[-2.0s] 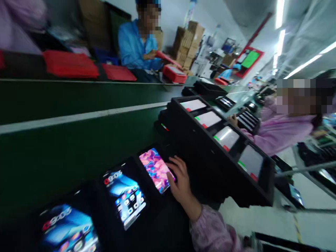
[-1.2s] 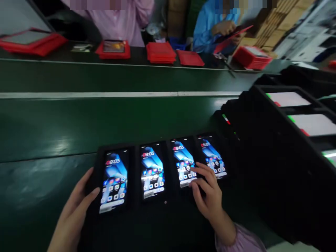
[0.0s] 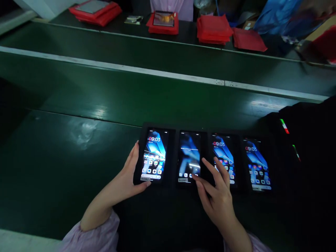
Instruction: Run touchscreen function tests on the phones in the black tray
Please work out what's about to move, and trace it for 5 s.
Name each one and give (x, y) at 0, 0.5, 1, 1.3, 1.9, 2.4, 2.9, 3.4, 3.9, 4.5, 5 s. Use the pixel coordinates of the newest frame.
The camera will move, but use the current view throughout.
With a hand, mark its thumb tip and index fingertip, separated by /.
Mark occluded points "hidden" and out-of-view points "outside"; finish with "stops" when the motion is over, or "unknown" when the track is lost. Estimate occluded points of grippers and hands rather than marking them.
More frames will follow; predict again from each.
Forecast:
black foam tray with four phones: (207, 161) (207, 161) (205, 161) (206, 161) (205, 160) (207, 159) (208, 160) (205, 159) (190, 160) stops
left hand: (149, 176)/(134, 141) (155, 168)/(134, 139) (148, 153)/(137, 138) (161, 154)/(138, 135) (164, 152)/(135, 134) (149, 148)/(137, 133) (153, 148)/(138, 133) (150, 147)/(138, 132) (151, 159)/(159, 151) (192, 193)/(204, 191) (198, 188)/(205, 180)
right hand: (200, 179)/(192, 174) (204, 175)/(195, 170) (188, 173)/(185, 161) (200, 168)/(197, 161) (198, 167)/(196, 158) (189, 171)/(189, 158) (194, 171)/(195, 158) (244, 163)/(243, 153) (258, 180)/(263, 168) (250, 187)/(241, 185) (273, 195)/(256, 183)

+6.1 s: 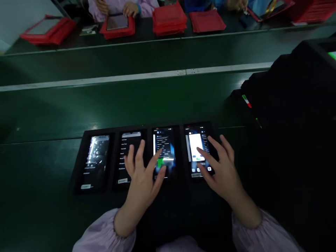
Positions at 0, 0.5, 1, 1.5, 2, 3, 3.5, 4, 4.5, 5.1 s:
black foam tray with four phones: (148, 157) (148, 157) (148, 157) (148, 157) (148, 157) (148, 157) (148, 157) (148, 155) (163, 155) (171, 154)
left hand: (161, 165)/(162, 152) (170, 163)/(170, 150) (167, 162)/(168, 151) (171, 163)/(172, 152) (160, 161)/(160, 148) (157, 158)/(158, 147) unknown
right hand: (200, 160)/(198, 150) (206, 156)/(205, 149) (204, 157)/(204, 149) (204, 157)/(202, 151) (198, 162)/(197, 150) (203, 160)/(203, 148) (202, 157)/(202, 144) (187, 151)/(188, 139) (160, 151)/(160, 141) (156, 157)/(153, 146)

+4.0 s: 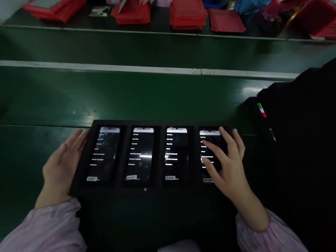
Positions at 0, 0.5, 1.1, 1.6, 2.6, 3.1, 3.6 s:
black foam tray with four phones: (159, 155) (172, 157) (178, 156) stops
left hand: (69, 140)/(85, 131) (89, 149)/(96, 141) (115, 144)/(108, 129) (108, 147)/(106, 134) (113, 176)/(104, 147) (110, 174)/(104, 148) (100, 172)/(96, 149)
right hand: (203, 157)/(203, 143) (175, 154)/(174, 143) (171, 160)/(166, 147) (167, 171)/(161, 165) (164, 177)/(158, 178) (167, 178)/(159, 180) (247, 163)/(250, 155)

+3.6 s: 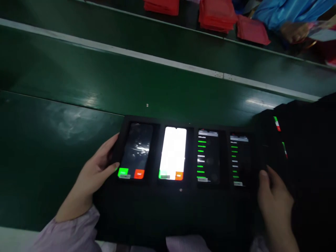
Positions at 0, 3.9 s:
left hand: (123, 159)/(118, 135) (56, 230)/(77, 211)

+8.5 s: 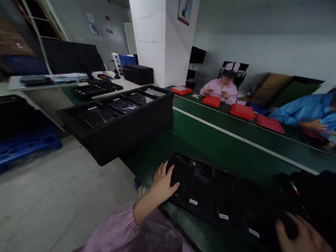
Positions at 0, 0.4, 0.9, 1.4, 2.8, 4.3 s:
left hand: (174, 180)/(172, 164) (183, 173)/(179, 155) (183, 176)/(179, 157) (183, 174)/(179, 156) (187, 165)/(180, 153) (183, 162)/(177, 154)
right hand: (272, 213)/(273, 210) (202, 189)/(209, 184) (205, 192)/(209, 185) (234, 203)/(242, 201) (265, 211)/(268, 214) (221, 206)/(213, 204)

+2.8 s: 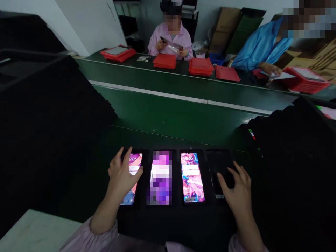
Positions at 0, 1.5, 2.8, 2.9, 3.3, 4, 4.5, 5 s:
black foam tray with four phones: (176, 178) (186, 182) (185, 179) (186, 180) (187, 181) stops
left hand: (137, 161)/(128, 148) (129, 161)/(125, 151) (127, 168)/(127, 155) (127, 176)/(126, 159) (128, 196)/(120, 168) (137, 189)/(122, 164) (130, 178)/(124, 162) (138, 174)/(122, 162)
right hand: (219, 175)/(225, 169) (178, 195)/(171, 194) (225, 188)/(222, 178) (203, 197)/(193, 187) (175, 203)/(167, 202) (178, 196)/(173, 191) (164, 195)/(162, 183) (169, 190)/(167, 181)

